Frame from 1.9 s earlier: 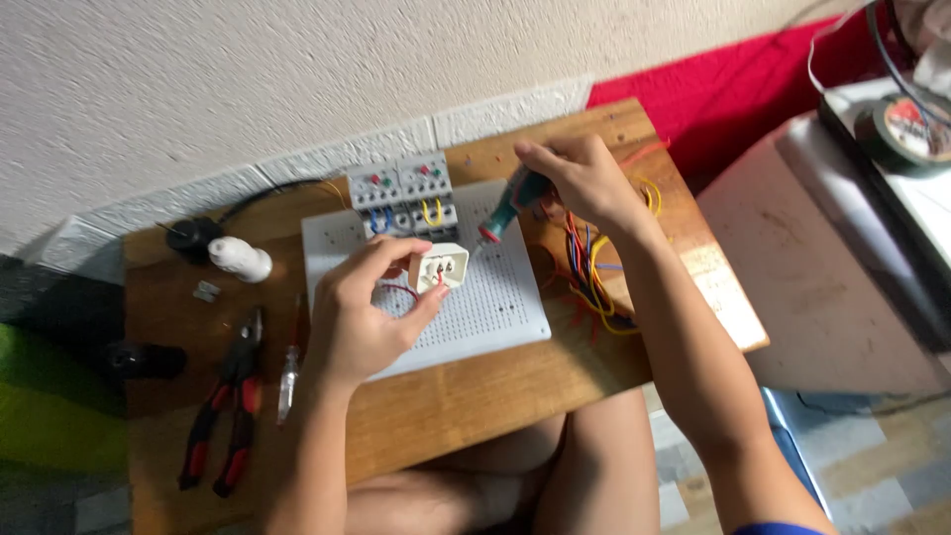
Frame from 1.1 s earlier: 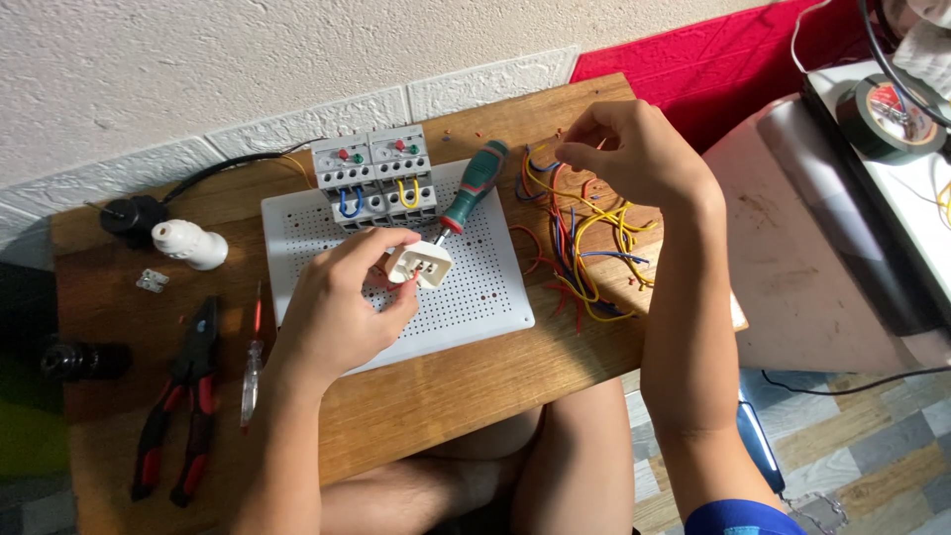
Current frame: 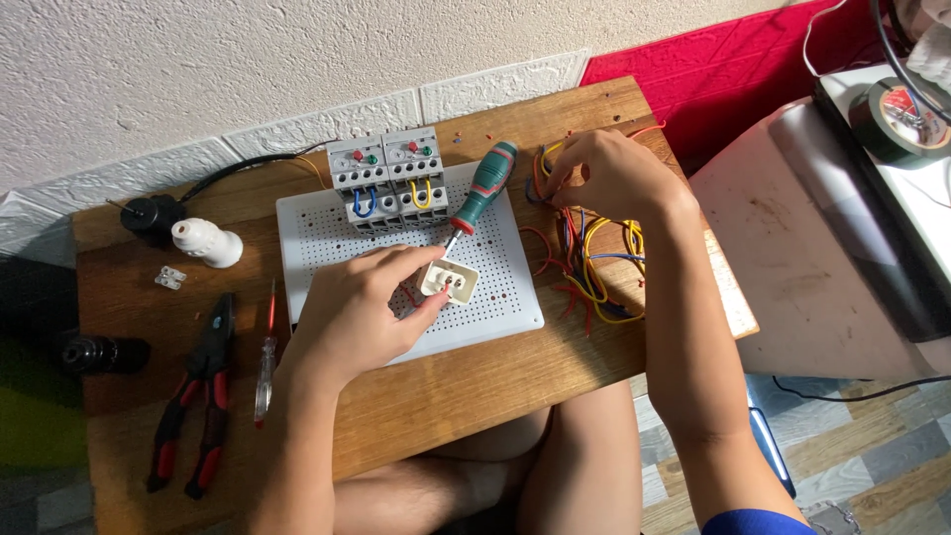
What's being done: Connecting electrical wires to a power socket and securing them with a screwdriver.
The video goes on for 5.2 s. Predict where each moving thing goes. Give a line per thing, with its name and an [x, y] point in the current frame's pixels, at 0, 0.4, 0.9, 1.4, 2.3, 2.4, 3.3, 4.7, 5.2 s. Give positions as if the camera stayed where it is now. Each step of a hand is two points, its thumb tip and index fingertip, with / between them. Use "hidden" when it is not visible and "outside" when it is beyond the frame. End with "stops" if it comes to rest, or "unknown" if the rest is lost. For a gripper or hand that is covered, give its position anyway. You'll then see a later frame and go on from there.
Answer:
short red wire with stripped end: hidden hidden hidden hidden [560, 190] [555, 194] [405, 276] [409, 265] [402, 278]
left hand: [430, 293]/[443, 256] [433, 295]/[442, 252] [438, 300]/[443, 254] [441, 301]/[441, 255] [445, 296]/[441, 252] [449, 295]/[443, 250] [408, 271]/[414, 279] [400, 257]/[416, 260] [403, 259]/[406, 266]
right hand: [553, 202]/[553, 192] [554, 207]/[560, 198] [550, 208]/[560, 206] [549, 195]/[559, 191] [572, 159]/[568, 136] [551, 170]/[555, 151] [437, 243]/[430, 245] [425, 257]/[425, 256] [425, 244]/[412, 250]

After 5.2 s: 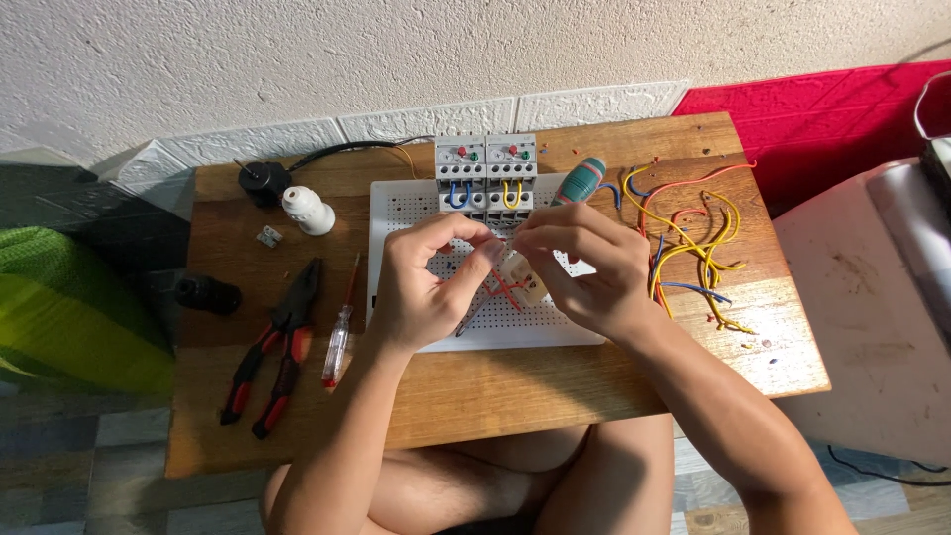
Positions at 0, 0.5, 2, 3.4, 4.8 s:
green-handled screwdriver: [562, 199] [562, 199] [562, 199] [543, 229] [598, 98]
white power socket: [523, 279] [523, 279] [521, 276] [507, 266] [499, 250]
short red wire with stripped end: [495, 263] [497, 258] [465, 253] [476, 234] [464, 226]
left hand: [500, 245]/[499, 253] [497, 248]/[506, 256] [501, 248]/[495, 265] [494, 286]/[461, 277] [497, 277]/[489, 236]
right hand: [521, 235]/[512, 238] [516, 236]/[511, 240] [518, 318]/[532, 260] [573, 179]/[603, 157] [667, 28]/outside

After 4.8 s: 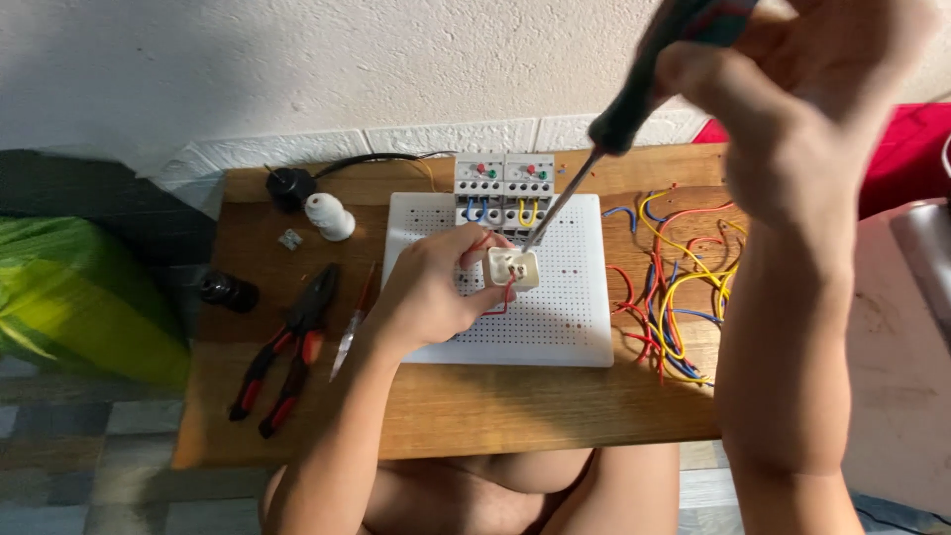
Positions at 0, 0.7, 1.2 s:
green-handled screwdriver: [612, 134] [656, 128] [645, 135]
short red wire with stripped end: [480, 244] [459, 235] [460, 226]
left hand: [509, 295]/[503, 255] [520, 284]/[509, 236] [516, 274]/[504, 240]
right hand: [686, 69]/outside [769, 60]/outside [759, 78]/outside

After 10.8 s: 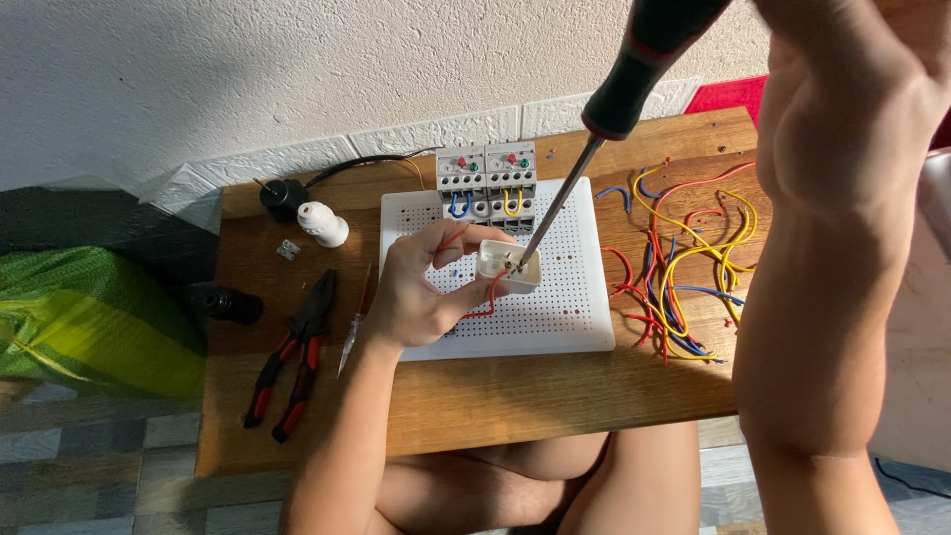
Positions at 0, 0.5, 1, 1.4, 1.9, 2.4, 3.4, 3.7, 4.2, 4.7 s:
green-handled screwdriver: hidden [620, 104] [628, 155] [547, 232] [532, 249] stops
white power socket: [508, 265] [506, 263] [498, 246] [497, 245] [495, 241] [489, 232] [486, 219] [487, 218] [491, 213] [496, 211]
short red wire with stripped end: [453, 238] [445, 239] [433, 236] [431, 233] [428, 227] [419, 222] [457, 228] [472, 237] [484, 245] [474, 237]
bent red socket lead wire: [492, 302] [488, 300] [483, 283] [482, 278] [483, 276] [484, 272] [472, 250] [475, 256] [475, 232] [479, 251]
left hand: [505, 293]/[504, 246] [506, 293]/[503, 244] [488, 276]/[455, 271] [492, 269]/[427, 269] [493, 264]/[429, 265] [492, 253]/[424, 265] [460, 233]/[467, 241] [472, 240]/[472, 244] [488, 243]/[478, 250] [467, 239]/[471, 246]

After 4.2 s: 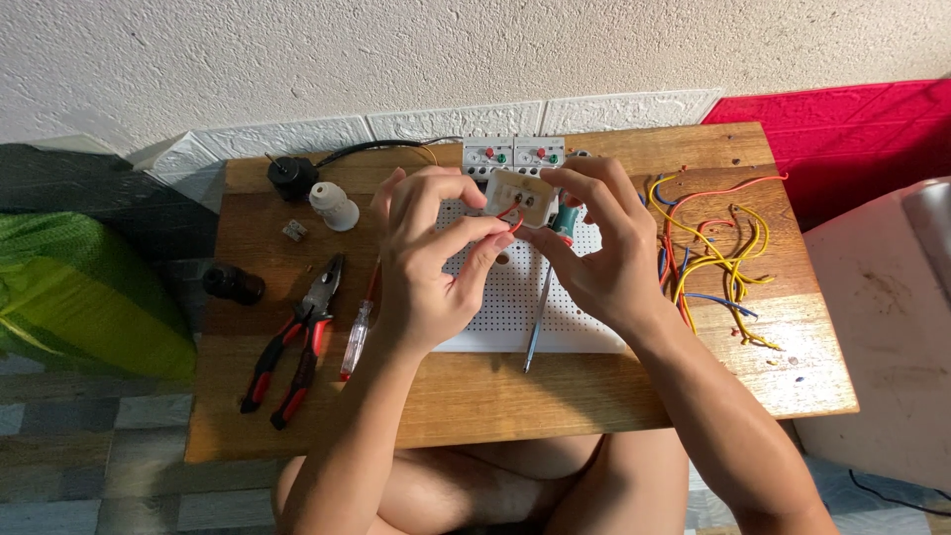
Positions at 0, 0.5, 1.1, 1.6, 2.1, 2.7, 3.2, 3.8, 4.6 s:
white power socket: [520, 198] [526, 196] [508, 234] [505, 233] [499, 239] [500, 243] [514, 220] [523, 212] [519, 212]
short red wire with stripped end: [513, 229] [504, 220] [488, 210] [487, 212] [481, 211] [467, 222] [481, 209] [490, 215] [502, 227]
bent red socket lead wire: [502, 215] [505, 235] [481, 262] [482, 263] [480, 269] [485, 276] [491, 248] [502, 246] hidden
left hand: [517, 227]/[506, 233] [496, 221]/[499, 229] [482, 215]/[492, 224] [478, 217]/[487, 226] [476, 212]/[490, 215] [480, 219]/[489, 227] [479, 208]/[492, 213] [481, 219]/[497, 213] [499, 228]/[504, 237]
right hand: [517, 220]/[540, 170] [521, 224]/[541, 168] [504, 255]/[496, 184] [503, 252]/[494, 181] [497, 257]/[481, 190] [495, 262]/[479, 195] [516, 242]/[521, 159] [519, 239]/[541, 149] [515, 232]/[536, 159]

